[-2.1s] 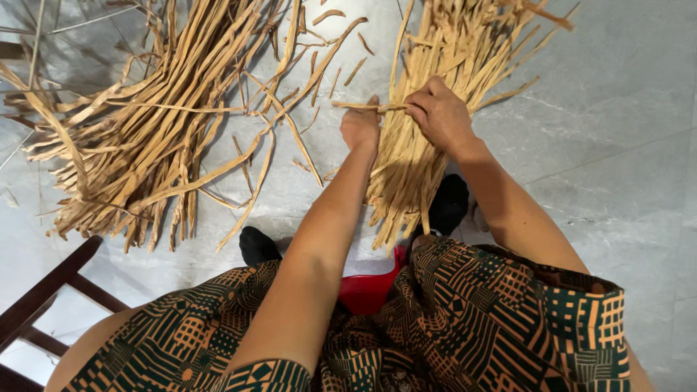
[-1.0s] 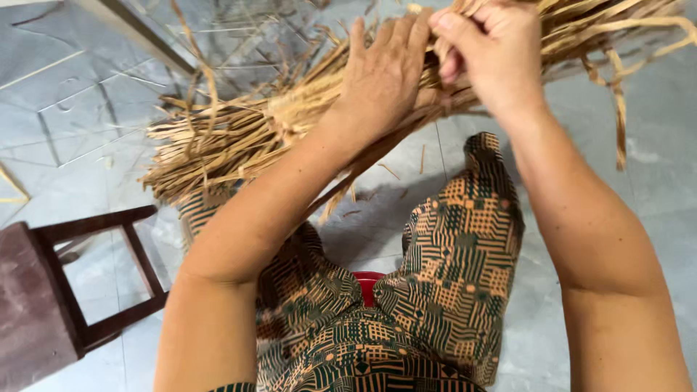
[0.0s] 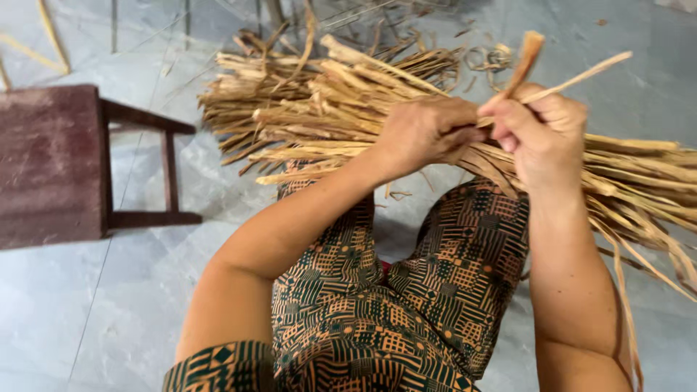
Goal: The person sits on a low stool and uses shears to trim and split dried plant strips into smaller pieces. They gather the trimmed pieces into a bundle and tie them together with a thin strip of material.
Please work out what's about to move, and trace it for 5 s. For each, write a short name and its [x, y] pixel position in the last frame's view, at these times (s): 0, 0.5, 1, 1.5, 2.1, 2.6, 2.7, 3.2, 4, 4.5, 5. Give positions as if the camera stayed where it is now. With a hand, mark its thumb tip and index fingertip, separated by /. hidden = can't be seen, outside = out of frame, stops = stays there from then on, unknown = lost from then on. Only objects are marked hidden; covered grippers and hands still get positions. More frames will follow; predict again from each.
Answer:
large bundle of dried plant strips: [474, 142] [446, 129] [452, 150] [471, 145] [477, 149] [488, 151] [486, 150] [467, 157] [462, 154] [466, 156] [475, 155]
thin dried tying strip: [503, 100] [546, 79] [472, 127] [472, 121] [476, 148] [492, 151] [488, 160] [462, 158] [461, 151] [458, 150] [470, 145]
left hand: [479, 135]/[472, 121] [466, 123]/[458, 120] [461, 147]/[451, 139] [452, 153]/[451, 140] [447, 168]/[453, 154] [450, 171]/[454, 155] [450, 174]/[453, 162] [428, 157]/[446, 127] [425, 152]/[435, 151] [423, 154]/[440, 155] [437, 171]/[442, 154]
right hand: [498, 99]/[488, 104] [484, 123]/[476, 96] [502, 128]/[506, 119] [475, 126]/[482, 125] [456, 179]/[460, 191] [474, 157]/[490, 156] [472, 176]/[490, 173] [448, 157]/[452, 151] [467, 154]/[469, 149] [441, 163]/[460, 113] [447, 164]/[474, 115]

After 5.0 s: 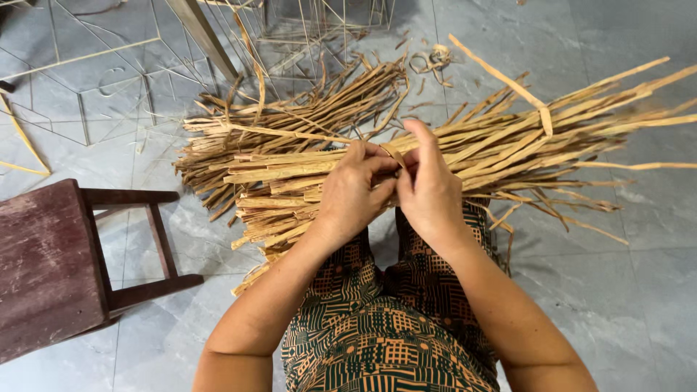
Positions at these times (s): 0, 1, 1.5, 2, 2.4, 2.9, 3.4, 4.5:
large bundle of dried plant strips: [405, 169] [410, 171] [476, 91] [539, 119] [513, 101] stops
thin dried tying strip: [396, 161] [394, 171] [464, 94] [527, 122] [534, 110] stops
metal shears: [497, 266] [497, 266] [497, 266] [497, 266] [507, 248] [524, 216] [556, 160] [460, 98]
left hand: [393, 182]/[394, 165] [389, 190]/[382, 179] [401, 183]/[410, 164] [376, 156]/[379, 125] [318, 147]/[313, 128] [272, 142]/[263, 134] [270, 141]/[271, 127] [287, 110]/[285, 103]
right hand: [402, 173]/[411, 124] [410, 221]/[390, 207] [495, 126]/[471, 110] [522, 175]/[515, 172] [495, 259]/[502, 253] [503, 236]/[511, 227] [523, 136]/[531, 108] [479, 127]/[479, 110]

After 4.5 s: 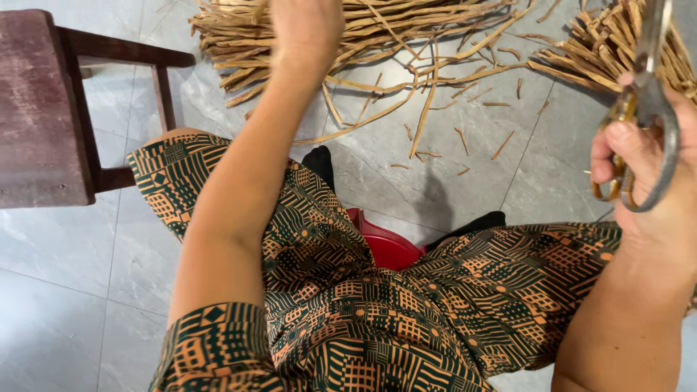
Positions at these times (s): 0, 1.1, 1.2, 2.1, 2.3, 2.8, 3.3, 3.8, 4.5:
metal shears: [645, 98] [573, 77] [575, 79] [611, 105] [599, 101] [613, 120] [487, 113] [471, 165] [462, 213]
small handful of dried plant strips: hidden [344, 112] [347, 112] [366, 8] [384, 46] [370, 36] [399, 48] [435, 73] [391, 65]
left hand: [332, 4]/outside [344, 119]/[343, 113] [353, 115]/[353, 111] [392, 20]/[384, 6] [392, 51]/[400, 47] outside outside outside/[450, 6] outside
right hand: [613, 128]/[625, 96] [547, 124]/[560, 89] [546, 120]/[559, 86] [565, 114]/[584, 82] [555, 109]/[579, 76] [561, 107]/[617, 63] [462, 139]/[487, 102] [444, 170]/[458, 150] [437, 214]/[450, 195]

